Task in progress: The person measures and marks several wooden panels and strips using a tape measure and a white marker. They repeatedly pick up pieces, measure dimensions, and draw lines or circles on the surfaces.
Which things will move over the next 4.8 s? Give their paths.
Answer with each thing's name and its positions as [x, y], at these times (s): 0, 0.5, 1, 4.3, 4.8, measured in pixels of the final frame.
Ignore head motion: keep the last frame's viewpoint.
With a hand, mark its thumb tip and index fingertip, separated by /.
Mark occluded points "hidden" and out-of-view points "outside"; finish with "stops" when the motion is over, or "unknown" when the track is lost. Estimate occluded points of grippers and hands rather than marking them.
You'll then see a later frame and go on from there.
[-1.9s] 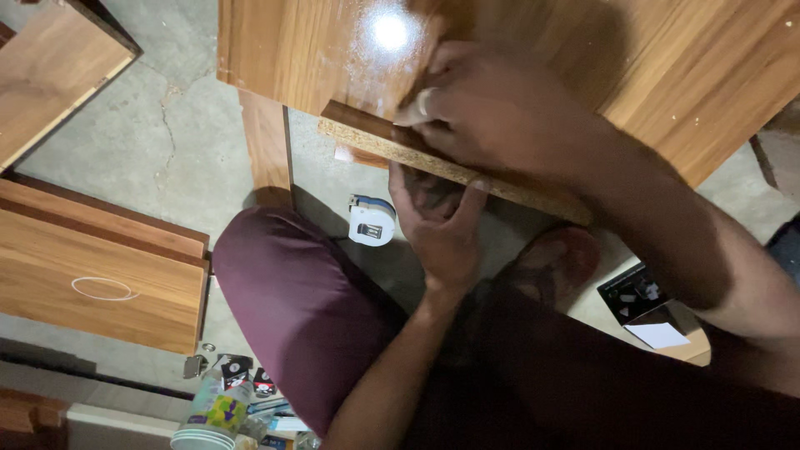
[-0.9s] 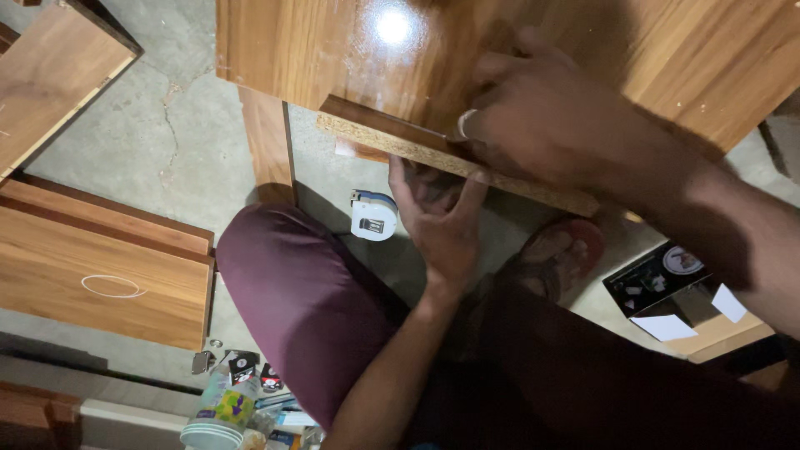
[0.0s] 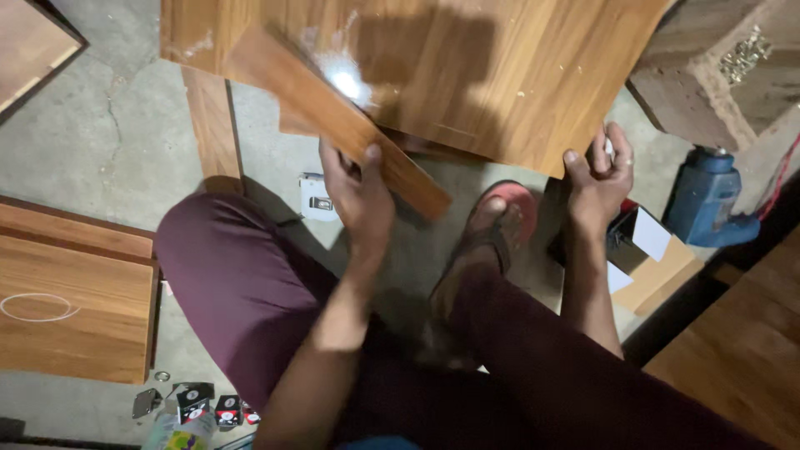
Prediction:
narrow laminated wooden strip: [340, 121] [437, 80] [455, 72] [465, 32] [461, 32]
white marking pencil: [609, 146] [624, 135] [591, 164] hidden outside
left hand: [378, 146]/[350, 119] [433, 119]/[414, 99] [463, 113]/[428, 80] [453, 89]/[432, 43] [464, 117]/[431, 53]
right hand: [573, 156]/[613, 130] [591, 151]/[622, 117] [561, 162]/[589, 138] outside outside/[524, 8]

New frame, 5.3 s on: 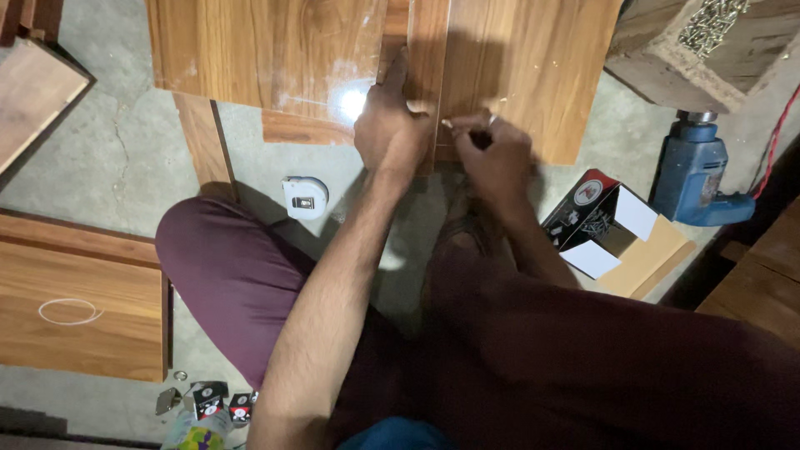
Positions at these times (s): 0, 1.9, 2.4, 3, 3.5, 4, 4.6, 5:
narrow laminated wooden strip: [426, 44] [360, 45] [358, 36] outside outside outside outside outside
white marking pencil: [455, 125] hidden hidden hidden hidden hidden hidden outside
left hand: [439, 106]/[398, 53] [377, 96]/[322, 47] [350, 84]/[337, 52] [377, 80]/[360, 59] [374, 58]/[358, 35] [379, 67]/[365, 35] [377, 48]/[352, 32] [366, 44]/[347, 21]

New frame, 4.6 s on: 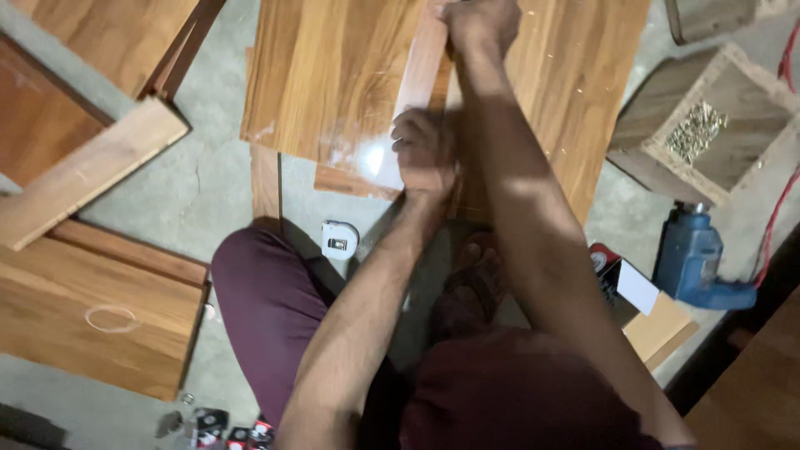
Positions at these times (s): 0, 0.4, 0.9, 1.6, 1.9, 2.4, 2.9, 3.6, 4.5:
narrow laminated wooden strip: [420, 72] [420, 89] [406, 80] [403, 89] [403, 85] [403, 97] [413, 46] [415, 50] [294, 86]
white marking pencil: hidden outside hidden hidden hidden hidden hidden hidden [656, 203]
wood panel with white corner lines: [562, 87] [562, 87] [562, 87] [562, 87] [562, 87] [562, 87] [562, 87] [562, 87] [587, 81]
left hand: [421, 127]/[402, 113] [413, 125]/[399, 108] [410, 123]/[398, 99] [404, 121]/[400, 93] [409, 116]/[397, 96] [411, 113]/[395, 109] [458, 124]/[445, 113] [464, 119]/[451, 113] [336, 130]/[314, 142]
right hand: [452, 12]/[466, 12] [455, 2]/outside [454, 10]/outside [430, 31]/[433, 19] [408, 47]/[412, 37] [368, 107]/[376, 99] [353, 160]/[357, 153] [370, 142]/[368, 137] [632, 193]/[663, 182]

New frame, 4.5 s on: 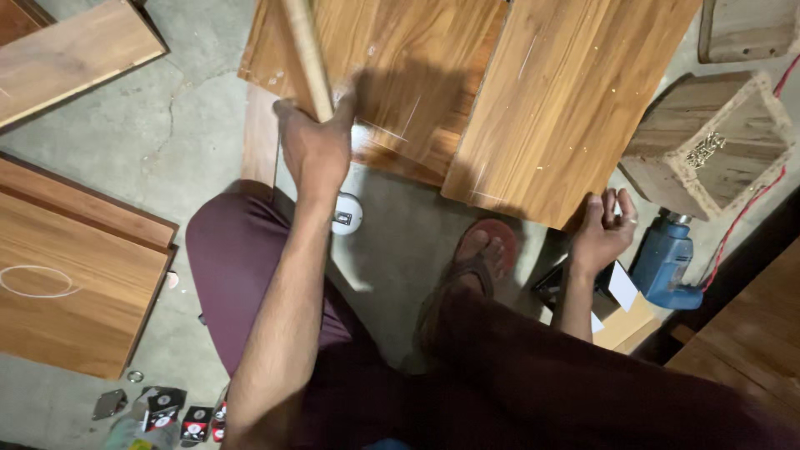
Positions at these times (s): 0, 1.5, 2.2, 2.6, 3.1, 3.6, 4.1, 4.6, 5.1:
narrow laminated wooden strip: [304, 44] [118, 29] outside [284, 22] [296, 25] [288, 33] [153, 64] outside outside
white marking pencil: [616, 210] [611, 171] [580, 169] [589, 137] [573, 159] [562, 190] [578, 180] [469, 199] [444, 191]
wood panel with white corner lines and smudges: [388, 50] [330, 61] [420, 91] [442, 82] [439, 84] [476, 76] [485, 23] [440, 54] [440, 54]
wood panel with white corner lines: [575, 94] [335, 175] stops
left hand: [345, 100]/[314, 112] [229, 115]/[217, 79] [251, 72]/[232, 71] [319, 95]/[318, 90] [333, 99]/[327, 97] [348, 96]/[332, 80] [329, 80]/[306, 56] [231, 131]/[194, 132] [109, 226]/[82, 252]
right hand: [598, 200]/[622, 193] [572, 175]/[616, 151] [550, 176]/[582, 155] [555, 133]/[593, 121] [543, 156]/[574, 142] [535, 189]/[564, 178] [547, 181]/[583, 164] [443, 199]/[455, 180] [423, 197]/[438, 175]

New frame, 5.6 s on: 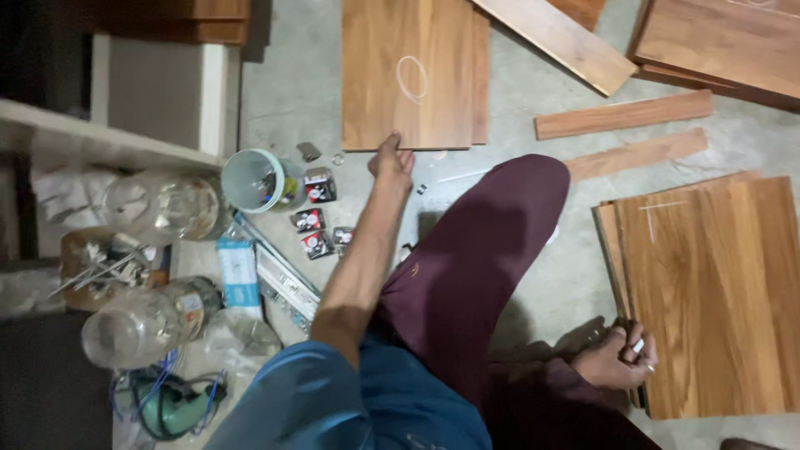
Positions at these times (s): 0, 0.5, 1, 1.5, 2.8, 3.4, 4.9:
white marking pencil: [639, 346] [641, 360] [668, 360] hidden [650, 375] [684, 404] [694, 389]
silver and blue tape measure: hidden hidden hidden hidden [651, 330] [606, 297] [620, 261]
light wood panel with white circle: [408, 63] [419, 43] [571, 74] [672, 271] [748, 354] stops
left hand: [397, 132]/[398, 137] [422, 99]/[404, 84] [440, 112]/[387, 98] [670, 169]/[676, 135] [698, 336]/[698, 332] [643, 341]/[649, 308] [647, 276]/[648, 270]
right hand: [621, 333]/[644, 336] [625, 341]/[646, 344] [667, 340]/[682, 345] [738, 421]/[730, 383] [648, 372]/[643, 355] [658, 402]/[673, 394] [696, 391]/[699, 391]

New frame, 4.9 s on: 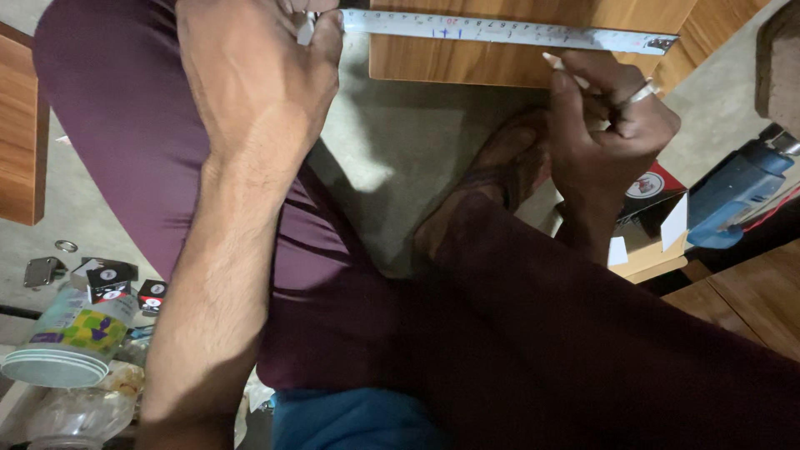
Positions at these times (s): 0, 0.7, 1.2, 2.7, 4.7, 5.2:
white marking pencil: [565, 70] [547, 78] [554, 66] [534, 55] [534, 71] [543, 36]
silver and blue tape measure: [315, 22] [315, 34] [317, 21] [596, 35] [565, 29] hidden
left hand: [335, 25]/[314, 25] [335, 30]/[316, 18] [329, 20]/[300, 19] [280, 36]/[288, 58] [279, 37]/[291, 59] unknown
right hand: [568, 70]/[572, 65] [551, 71]/[550, 62] [556, 69]/[557, 65] [557, 56]/[551, 50] [560, 78]/[550, 69] [580, 35]/[569, 28]

